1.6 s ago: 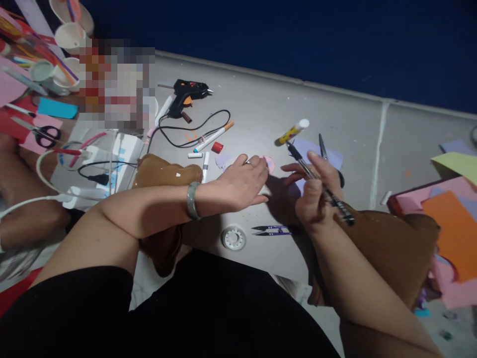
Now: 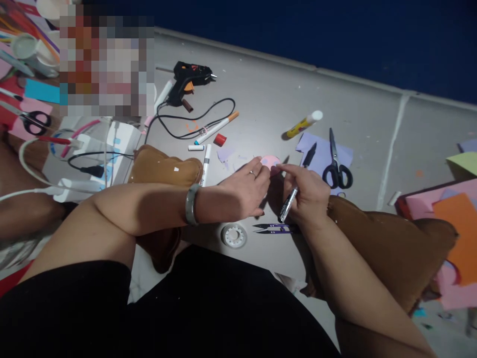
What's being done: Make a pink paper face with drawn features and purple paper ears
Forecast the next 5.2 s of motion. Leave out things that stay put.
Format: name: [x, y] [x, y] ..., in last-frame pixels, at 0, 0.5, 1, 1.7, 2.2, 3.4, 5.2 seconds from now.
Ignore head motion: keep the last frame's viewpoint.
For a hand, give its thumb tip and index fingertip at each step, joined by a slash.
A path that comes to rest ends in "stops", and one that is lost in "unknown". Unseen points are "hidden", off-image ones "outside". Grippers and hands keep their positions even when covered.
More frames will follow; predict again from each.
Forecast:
black pen with clear barrel: [297, 184] [279, 184] [292, 184] [346, 181] [316, 180] [308, 182] [320, 184]
left hand: [262, 209]/[266, 176] [263, 208]/[263, 175] [263, 207]/[258, 176] [259, 202]/[258, 172] [259, 204]/[259, 170] stops
right hand: [284, 175]/[273, 168] [271, 182]/[258, 167] [279, 182]/[269, 170] [315, 164]/[306, 153] [282, 167]/[285, 163] [277, 167]/[278, 166] [294, 167]/[292, 156]

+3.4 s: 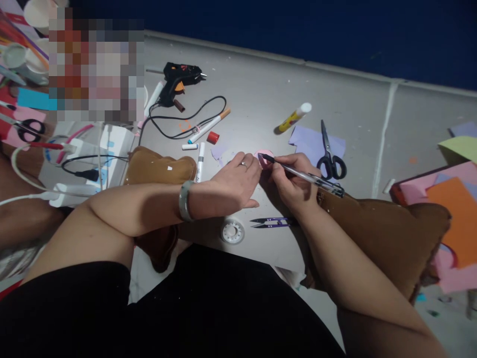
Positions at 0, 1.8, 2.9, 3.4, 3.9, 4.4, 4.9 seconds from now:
black pen with clear barrel: [302, 174] [312, 175] hidden [409, 245] [334, 166] [321, 172] [316, 172]
right hand: [271, 162]/[272, 160] [287, 160]/[285, 150] unknown

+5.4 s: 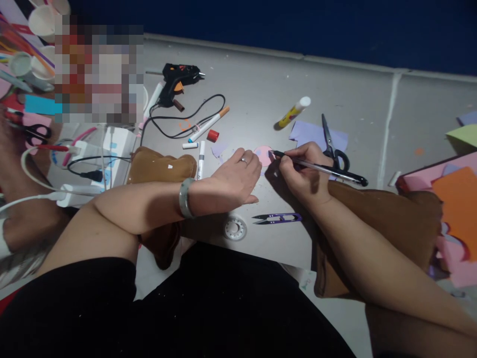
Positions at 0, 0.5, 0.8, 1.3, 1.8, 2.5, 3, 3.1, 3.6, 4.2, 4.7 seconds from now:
black pen with clear barrel: [318, 167] [321, 167] [319, 167] [323, 168] [322, 168] [324, 168] [320, 169] [320, 168] [338, 169] [392, 149] [330, 167]
right hand: [282, 157]/[285, 157] [283, 157]/[286, 155] [284, 157]/[288, 158] [284, 157]/[290, 159] [285, 159]/[289, 159] [286, 158]/[292, 160] [284, 158]/[289, 159] [284, 157]/[289, 159] [293, 151]/[297, 151] [326, 129]/[341, 138] [287, 152]/[298, 158]

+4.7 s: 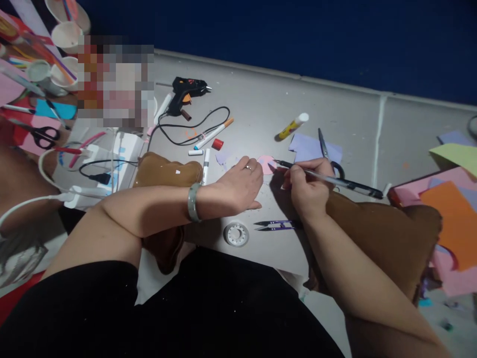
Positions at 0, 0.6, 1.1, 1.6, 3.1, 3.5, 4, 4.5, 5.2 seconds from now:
black pen with clear barrel: [328, 178] [319, 184] [317, 182] hidden [307, 185] [304, 185] [302, 186] stops
right hand: [288, 162]/[297, 168] [282, 168]/[288, 169] [281, 168]/[286, 168] unknown

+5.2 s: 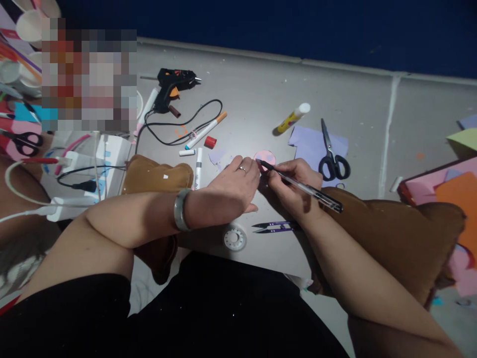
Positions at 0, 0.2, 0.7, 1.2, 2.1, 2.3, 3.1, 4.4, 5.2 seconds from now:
black pen with clear barrel: [300, 185] [300, 185] [301, 185] [303, 185] [315, 187] [314, 186] stops
right hand: [269, 172]/[274, 171] [269, 171]/[274, 172] [270, 170]/[275, 171] [272, 171]/[278, 171] [282, 169]/[289, 171] stops

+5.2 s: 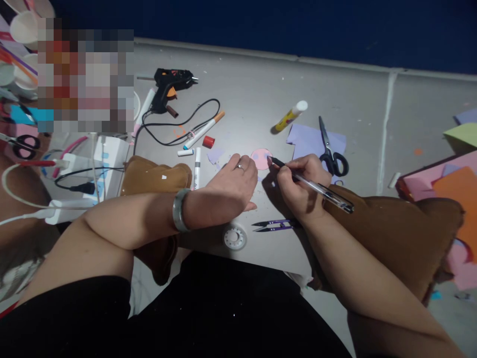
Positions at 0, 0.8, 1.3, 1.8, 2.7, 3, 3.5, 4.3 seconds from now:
black pen with clear barrel: [310, 183] [311, 184] [312, 185] [310, 185] [307, 184] [303, 184] stops
right hand: [280, 167]/[285, 168] [280, 167]/[286, 170] [280, 168]/[286, 171] [279, 169]/[286, 172] [274, 169]/[281, 169] [271, 170]/[278, 171] [269, 171]/[276, 172] [270, 169]/[274, 171]

